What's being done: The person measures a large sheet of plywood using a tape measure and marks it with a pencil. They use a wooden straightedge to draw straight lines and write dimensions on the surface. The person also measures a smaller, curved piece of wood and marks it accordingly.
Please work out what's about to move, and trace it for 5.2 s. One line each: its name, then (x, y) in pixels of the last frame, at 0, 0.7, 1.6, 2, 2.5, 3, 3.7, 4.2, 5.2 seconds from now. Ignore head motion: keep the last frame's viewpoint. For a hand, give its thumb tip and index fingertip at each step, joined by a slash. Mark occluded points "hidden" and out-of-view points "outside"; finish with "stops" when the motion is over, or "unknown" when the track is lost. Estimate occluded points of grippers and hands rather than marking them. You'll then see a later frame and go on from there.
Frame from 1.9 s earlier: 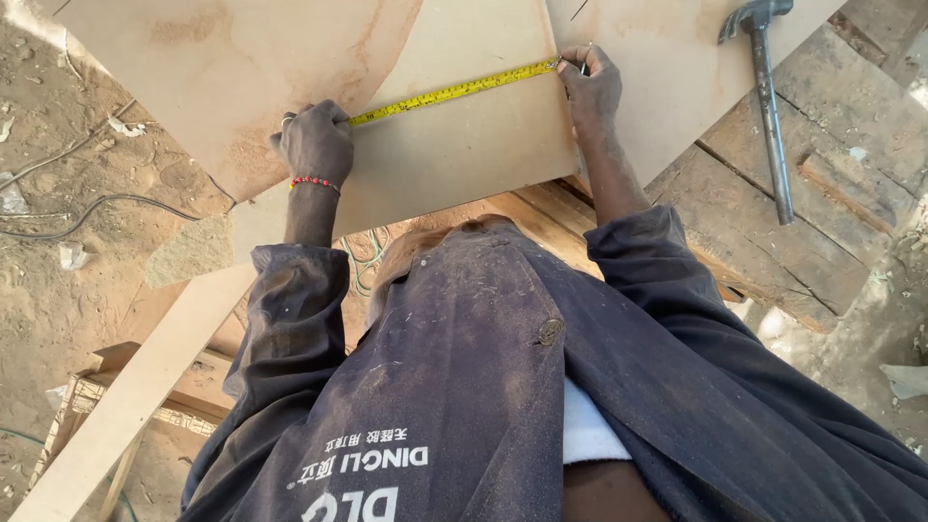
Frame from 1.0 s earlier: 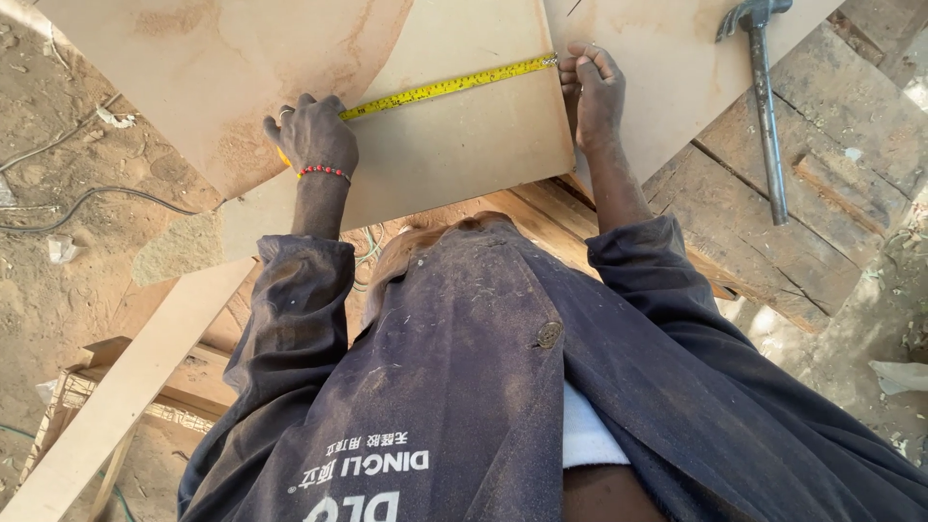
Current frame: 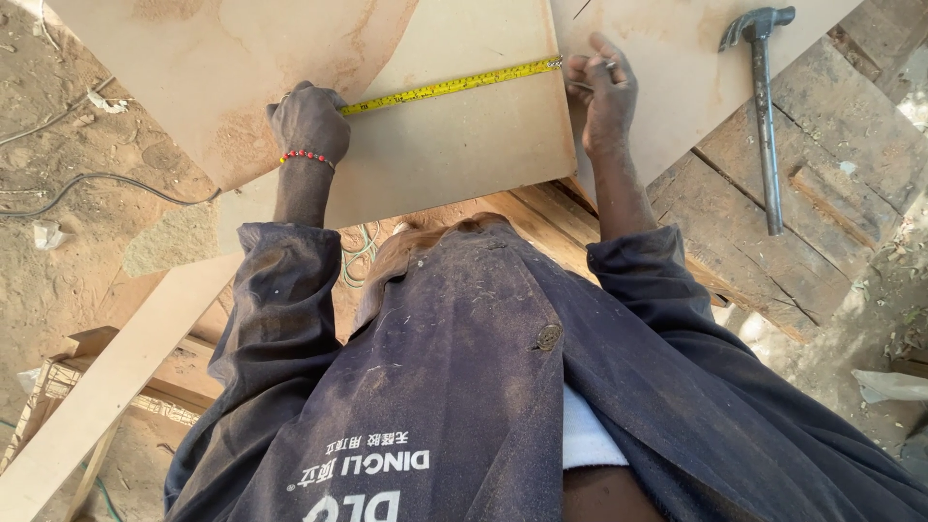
yellow tape measure: (432, 90) (432, 89) (442, 162) (444, 161) (443, 162) (444, 160) (444, 162) (457, 156) outside
short pencil: (578, 63) (569, 36) (554, 138) (508, 150) (508, 150) (512, 149) (513, 147) (581, 116) outside
left hand: (323, 124)/(346, 106) (319, 124)/(339, 117) (349, 181)/(353, 187) (350, 180)/(353, 187) (350, 180)/(354, 188) (351, 180)/(353, 189) (351, 184)/(351, 191) (360, 182)/(348, 177) outside
right hand: (592, 59)/(595, 36) (556, 64)/(548, 48) (537, 133)/(529, 115) (502, 156)/(495, 148) (500, 157)/(493, 154) (505, 155)/(496, 150) (503, 153)/(495, 151) (571, 126)/(567, 116) outside

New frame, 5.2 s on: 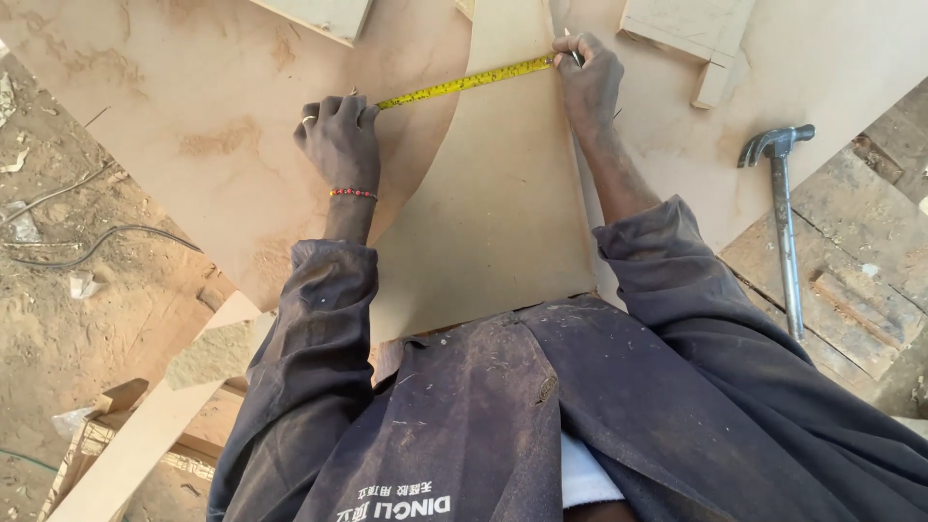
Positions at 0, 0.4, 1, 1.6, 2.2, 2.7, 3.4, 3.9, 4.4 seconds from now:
yellow tape measure: (452, 86) (453, 83) (433, 87) (432, 86) (458, 70) (613, 154) (621, 152) stops
short pencil: (571, 48) (581, 43) (497, 72) (499, 74) (516, 88) (663, 131) outside hidden hidden
curved plywood piece: (490, 225) (490, 225) (490, 225) (490, 225) (490, 225) (499, 217) (467, 183) (457, 176) (505, 166)
long wooden straightedge: hidden hidden hidden hidden hidden hidden outside outside (608, 120)
left hand: (369, 110)/(366, 111) (371, 104)/(365, 103) (372, 103)/(363, 103) (370, 102)/(363, 102) (451, 75)/(447, 79) (464, 177)/(422, 138) (401, 146)/(371, 178) (393, 131)/(373, 156) (475, 105)/(467, 109)
right hand: (563, 58)/(553, 48) (567, 39)/(567, 14) (495, 73)/(483, 73) (497, 74)/(485, 76) (491, 110)/(500, 79) (641, 150)/(642, 128) outside outside (592, 218)/(603, 151)

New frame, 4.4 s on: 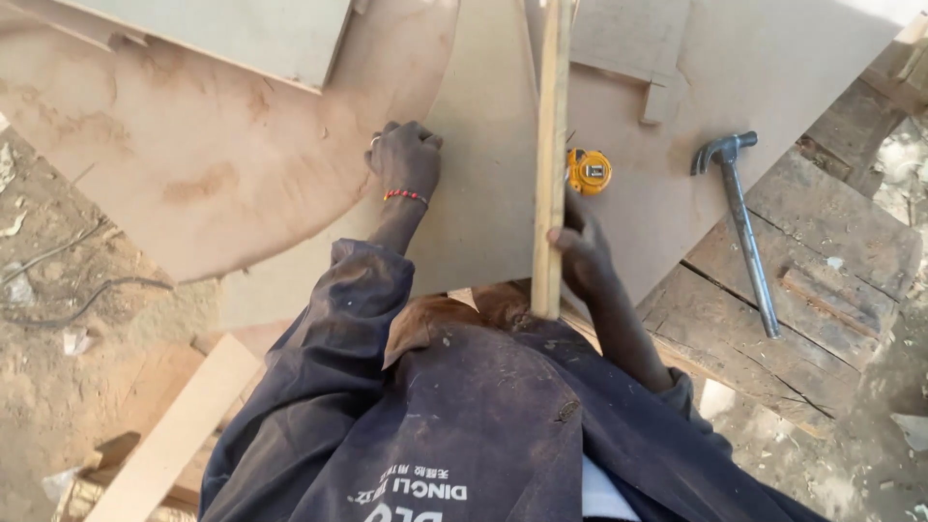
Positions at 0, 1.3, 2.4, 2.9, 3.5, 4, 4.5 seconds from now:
curved plywood piece: (471, 196) (497, 207) stops
long wooden straightedge: (552, 145) (453, 226) (457, 233) stops
left hand: (437, 141)/(431, 145) (441, 193)/(425, 171) (474, 187)/(420, 133) (475, 185)/(418, 135) (479, 186)/(419, 136) (478, 186)/(421, 136) (480, 182)/(429, 139)
right hand: (547, 235)/(553, 173) (472, 335)/(490, 296) (473, 333)/(489, 296) (478, 334)/(491, 297) stops

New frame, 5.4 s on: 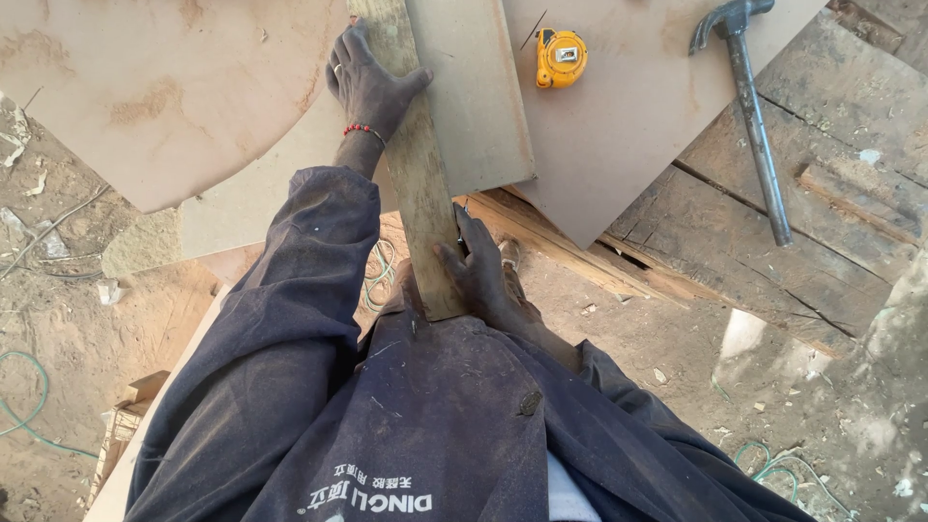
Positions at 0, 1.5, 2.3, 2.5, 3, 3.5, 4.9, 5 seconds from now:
short pencil: (460, 233) (461, 233) (460, 234) (460, 233) (459, 232) (461, 232) (466, 156) (460, 157)
left hand: (430, 75)/(364, 26) (429, 74)/(366, 29) (427, 75)/(363, 26) (429, 74)/(365, 26) (428, 75)/(363, 27) (429, 73)/(365, 25) (407, 63)/(378, 25) (405, 61)/(377, 26)
right hand: (438, 244)/(456, 205) (438, 243)/(456, 203) (437, 243)/(455, 203) (438, 243)/(456, 203) (438, 243)/(455, 203) (438, 242)/(457, 203) (472, 153)/(459, 155) (462, 154)/(454, 158)

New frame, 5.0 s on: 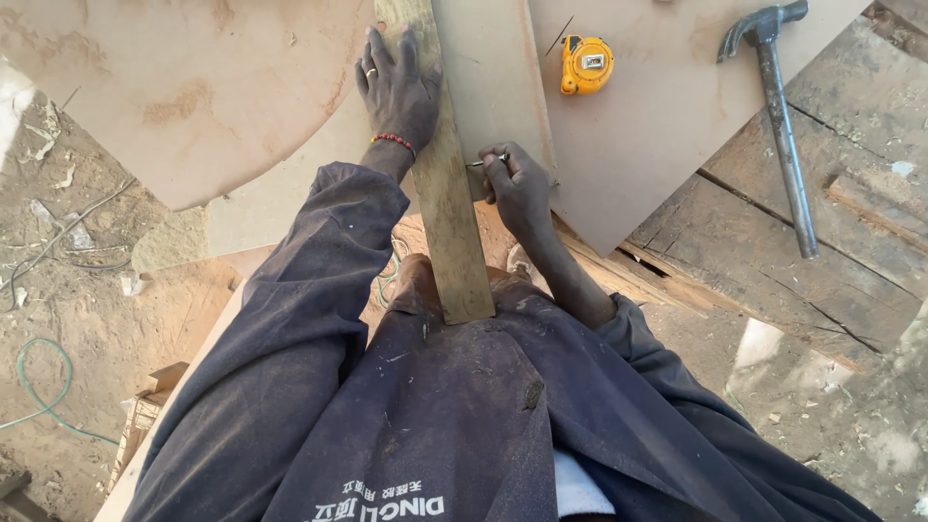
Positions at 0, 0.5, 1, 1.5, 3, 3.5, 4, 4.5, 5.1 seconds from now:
yellow tape measure: (586, 65) (586, 65) (586, 65) (586, 65) (586, 65) (580, 60) (580, 71) (426, 135) (337, 203)
short pencil: (487, 161) (480, 115) outside (502, 239) (649, 47) (607, 26) (603, 36) (389, 84) (273, 180)
curved plywood piece: (484, 110) (484, 110) (484, 110) (484, 110) (422, 111) (424, 105) (334, 111) (248, 141) (260, 148)
long wooden straightedge: (438, 145) (434, 133) (436, 139) (442, 149) (693, 55) stops
left hand: (434, 64)/(408, 29) (432, 67)/(406, 29) (436, 71)/(409, 32) (434, 70)/(410, 33) (449, 188)/(441, 167) (461, 182)/(482, 196) (355, 199)/(355, 199) (330, 197)/(342, 194) (310, 212)/(323, 219)
right hand: (490, 158)/(481, 162) (470, 120)/(482, 146) outside (488, 229)/(486, 250) (601, 104)/(623, 46) (554, 88)/(595, 37) (553, 100)/(589, 48) (398, 181)/(399, 102) (315, 220)/(275, 197)

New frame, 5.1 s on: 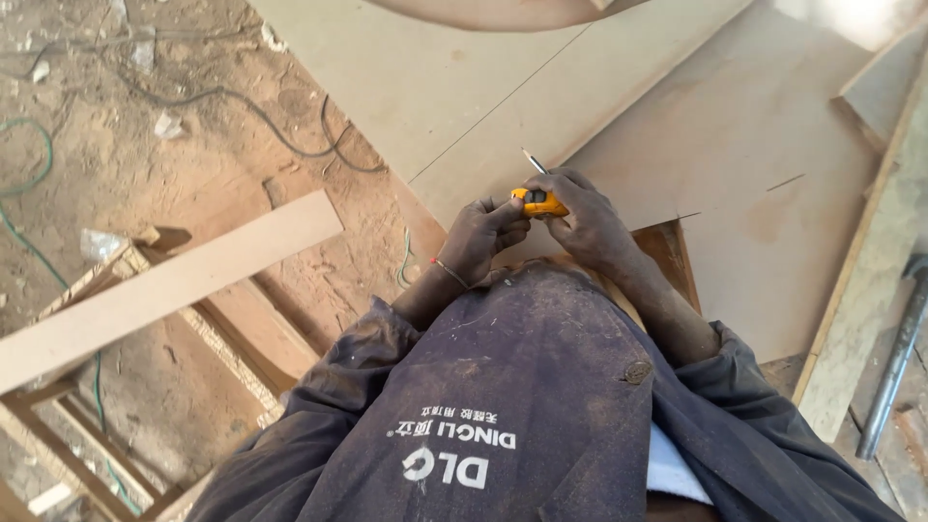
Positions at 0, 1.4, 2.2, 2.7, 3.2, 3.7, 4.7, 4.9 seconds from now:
yellow tape measure: (541, 203) (617, 46) outside (654, 12) outside outside outside outside
short pencil: (535, 162) (603, 11) outside outside (618, 23) (614, 24) hidden hidden
left hand: (523, 200)/(520, 210) (438, 179)/(429, 181) (640, 136)/(624, 57) (679, 112)/(659, 25) (676, 112)/(656, 35) (696, 97)/(655, 36) (685, 105)/(656, 22) (689, 104)/(655, 23)
right hand: (543, 216)/(527, 177) (645, 41)/(597, 33) outside outside (616, 27)/(612, 24) (613, 29)/(604, 29) outside (663, 4)/outside

